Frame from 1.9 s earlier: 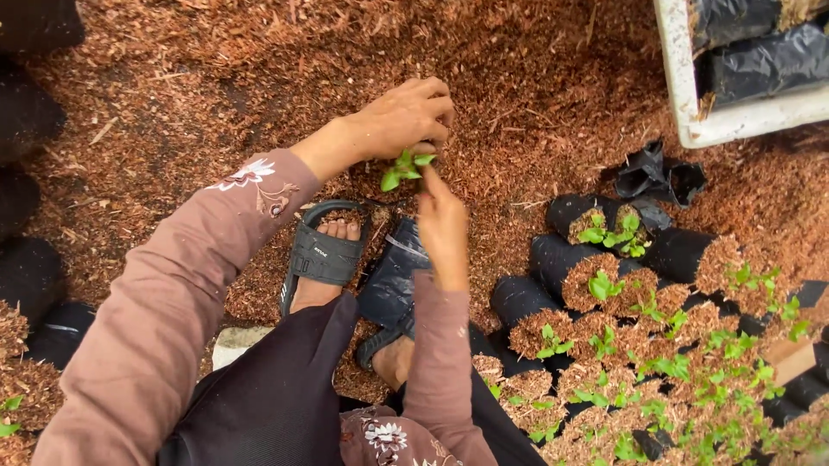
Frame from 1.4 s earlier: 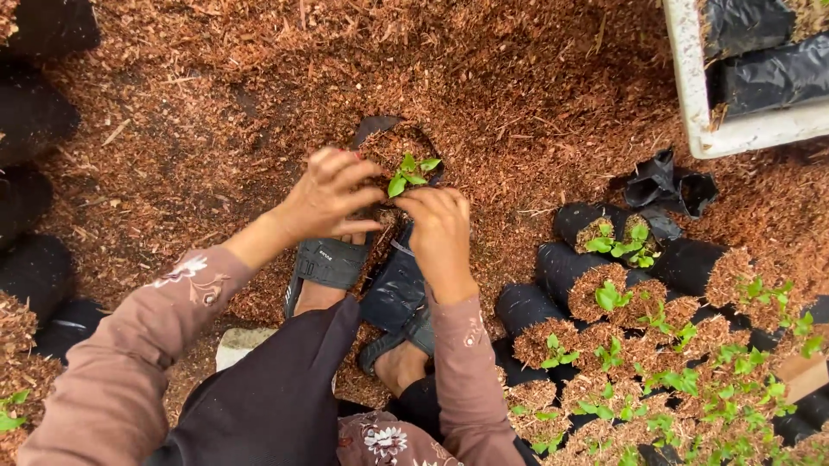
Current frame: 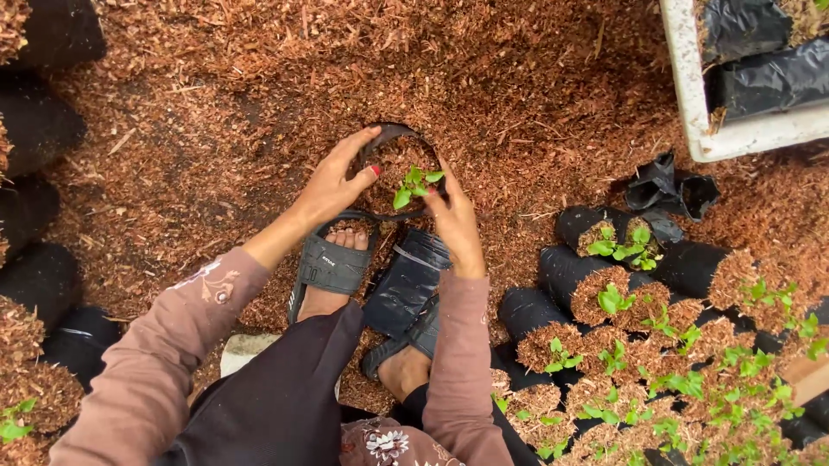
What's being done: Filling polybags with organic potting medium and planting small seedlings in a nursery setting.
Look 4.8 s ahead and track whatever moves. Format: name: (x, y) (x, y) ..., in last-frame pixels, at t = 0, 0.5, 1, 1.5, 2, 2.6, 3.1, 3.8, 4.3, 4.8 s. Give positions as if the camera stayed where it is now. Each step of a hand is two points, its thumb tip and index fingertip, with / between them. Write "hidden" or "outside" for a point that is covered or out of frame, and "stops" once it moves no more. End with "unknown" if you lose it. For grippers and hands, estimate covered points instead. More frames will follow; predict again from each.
left hand: (382, 171)/(378, 126) (396, 180)/(408, 134) (400, 175)/(396, 163) (400, 181)/(397, 159) (403, 177)/(399, 164) (390, 179)/(392, 162) (389, 205)/(398, 188) (396, 184)/(405, 164) (391, 181)/(400, 161) (391, 179)/(396, 160)
right hand: (422, 190)/(442, 155) (547, 122)/(556, 96) (466, 182)/(476, 166) (452, 191)/(448, 173) (427, 201)/(458, 171) (454, 169)/(445, 129) (407, 165)/(385, 150) (448, 193)/(445, 164) (425, 200)/(440, 190) (405, 205)/(415, 187)

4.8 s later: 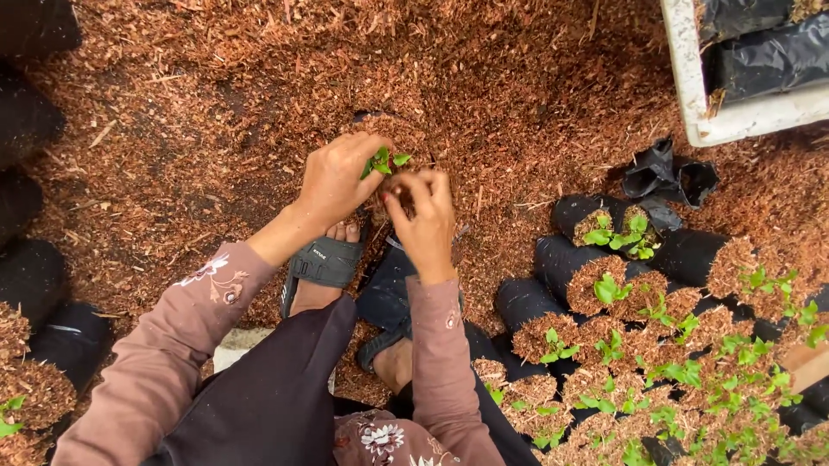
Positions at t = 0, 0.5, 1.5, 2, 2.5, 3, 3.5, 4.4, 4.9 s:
black polybag with potting medium and green seedling: (389, 155) (393, 157) (389, 165) (386, 168) (386, 164) (390, 167) (406, 174) (356, 194) hidden
left hand: (382, 167)/(387, 148) (379, 183)/(387, 144) (369, 206)/(364, 178) (360, 183)/(367, 164) (355, 163)/(364, 150) (356, 150)/(344, 130) (373, 165)/(367, 155) (285, 201)/(292, 208) outside
right hand: (398, 193)/(407, 174) (429, 176)/(428, 160) (410, 192)/(421, 162) (415, 196)/(420, 182) (428, 164)/(421, 141) (441, 185)/(447, 184) (447, 195)/(453, 181) (500, 264)/(503, 241) (511, 228)/(536, 195)

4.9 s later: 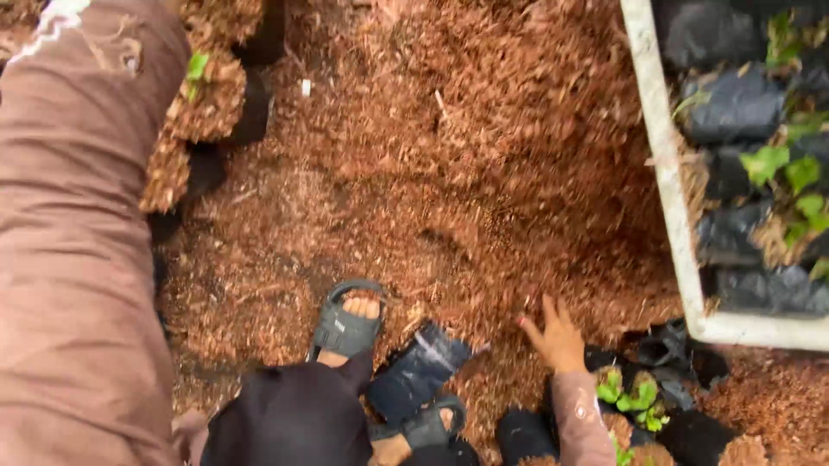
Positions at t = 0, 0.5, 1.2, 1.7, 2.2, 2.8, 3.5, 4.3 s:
black plastic polybag: hidden hidden hidden hidden hidden (437, 308) (416, 334) (417, 342)
left hand: outside/(302, 3) outside outside unknown
right hand: (522, 319)/(549, 294) (490, 307)/(523, 291) (482, 272)/(511, 260) (430, 249)/(439, 255) (417, 302)/(424, 292) (420, 317)/(426, 312) (424, 330)/(423, 331) (423, 345)/(428, 350)

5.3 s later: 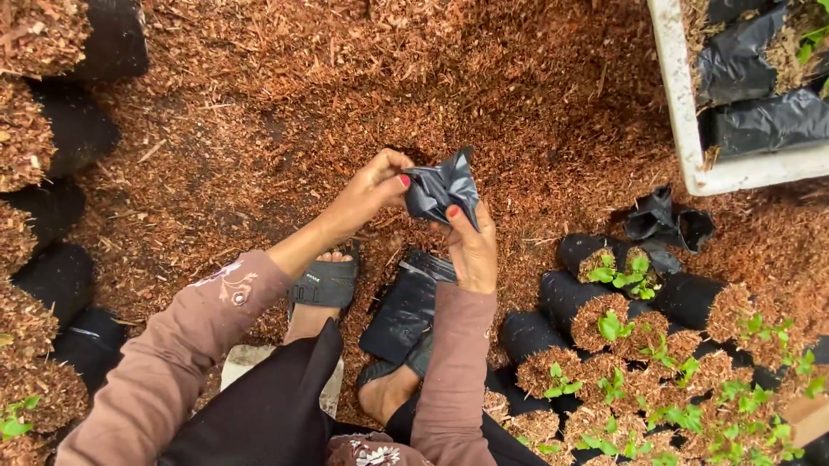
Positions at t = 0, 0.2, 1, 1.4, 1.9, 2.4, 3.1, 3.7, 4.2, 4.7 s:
black plastic polybag: (442, 189) (438, 190) (415, 151) (304, 91) (185, 40) (358, 124) (427, 170) (443, 169) (426, 192) (417, 196)
left hand: (409, 180)/(412, 174) (415, 201)/(424, 169) (364, 125)/(376, 115) (237, 78)/(243, 77) (95, 45)/(108, 21) (286, 106)/(281, 96) (375, 169)/(397, 155) (409, 209)/(451, 197) (388, 212)/(410, 161) (385, 223)/(408, 170)
right hand: (452, 210)/(454, 189) (437, 211)/(451, 186) (458, 202)/(472, 197) (440, 183)/(441, 170) (427, 97)/(426, 78) (429, 120)/(433, 98) (499, 160)/(527, 122) (466, 214)/(457, 202) (470, 209)/(467, 192) (483, 197)/(500, 179)

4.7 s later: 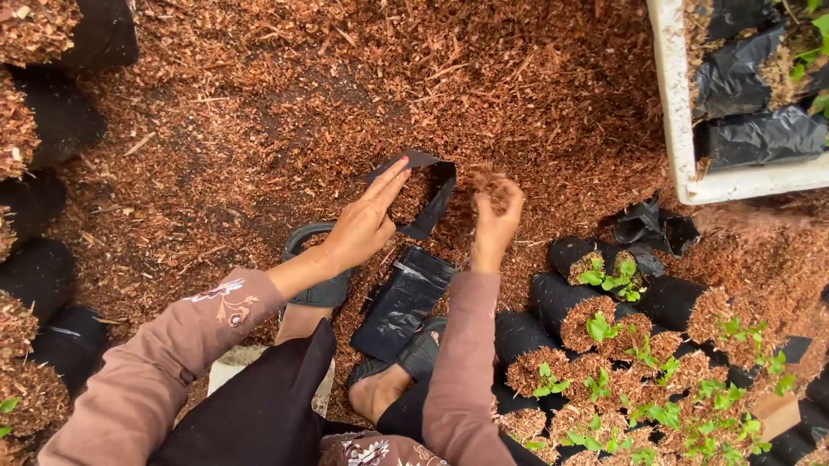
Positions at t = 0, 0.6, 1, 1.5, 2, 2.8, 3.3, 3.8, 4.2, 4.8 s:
black plastic polybag: (414, 193) (416, 193) (408, 195) (413, 184) (412, 178) (421, 199) (416, 183) (421, 187) (415, 174) (423, 174)
left hand: (381, 219)/(406, 166) (387, 247)/(418, 199) (365, 169)/(378, 148) (374, 191)/(382, 142) (390, 177)/(395, 126) (380, 161)/(397, 131) (367, 190)/(378, 164) (380, 197)/(391, 189) (373, 191)/(370, 140) (392, 171)/(404, 127)
right hand: (475, 195)/(493, 179) (418, 216)/(417, 209) (419, 190)/(411, 191) (412, 205)/(414, 206) (408, 191)/(406, 182) (417, 226)/(415, 223) (406, 199)/(417, 199) (400, 199)/(411, 198) (408, 193)/(416, 192) (405, 186)/(411, 160)

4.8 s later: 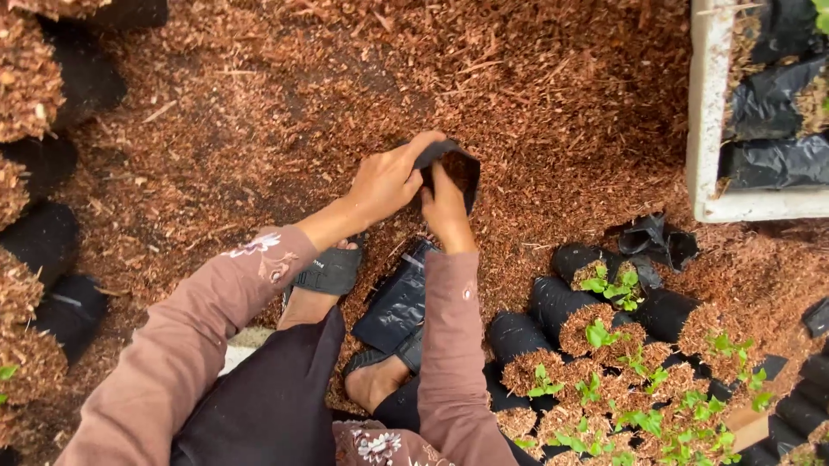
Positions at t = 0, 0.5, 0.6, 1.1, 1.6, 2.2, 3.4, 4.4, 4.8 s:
black plastic polybag: (447, 176) (443, 190) (446, 192) (443, 185) (441, 186) (448, 183) (437, 175) (446, 179) (456, 194)
left hand: (418, 170)/(436, 128) (439, 184)/(442, 163) (442, 193)/(442, 178) (424, 181)/(439, 167) (403, 178)/(439, 148) (414, 178)/(431, 135) (411, 225)/(412, 219) (408, 179)/(452, 146) (427, 170)/(451, 147)
right hand: (426, 186)/(434, 159) (511, 125)/(502, 115) (585, 37)/(584, 30) (507, 170)/(536, 145) (451, 206)/(462, 174) (419, 209)/(411, 194) (442, 204)/(438, 205) (454, 201)/(478, 166) (557, 242)/(570, 231)

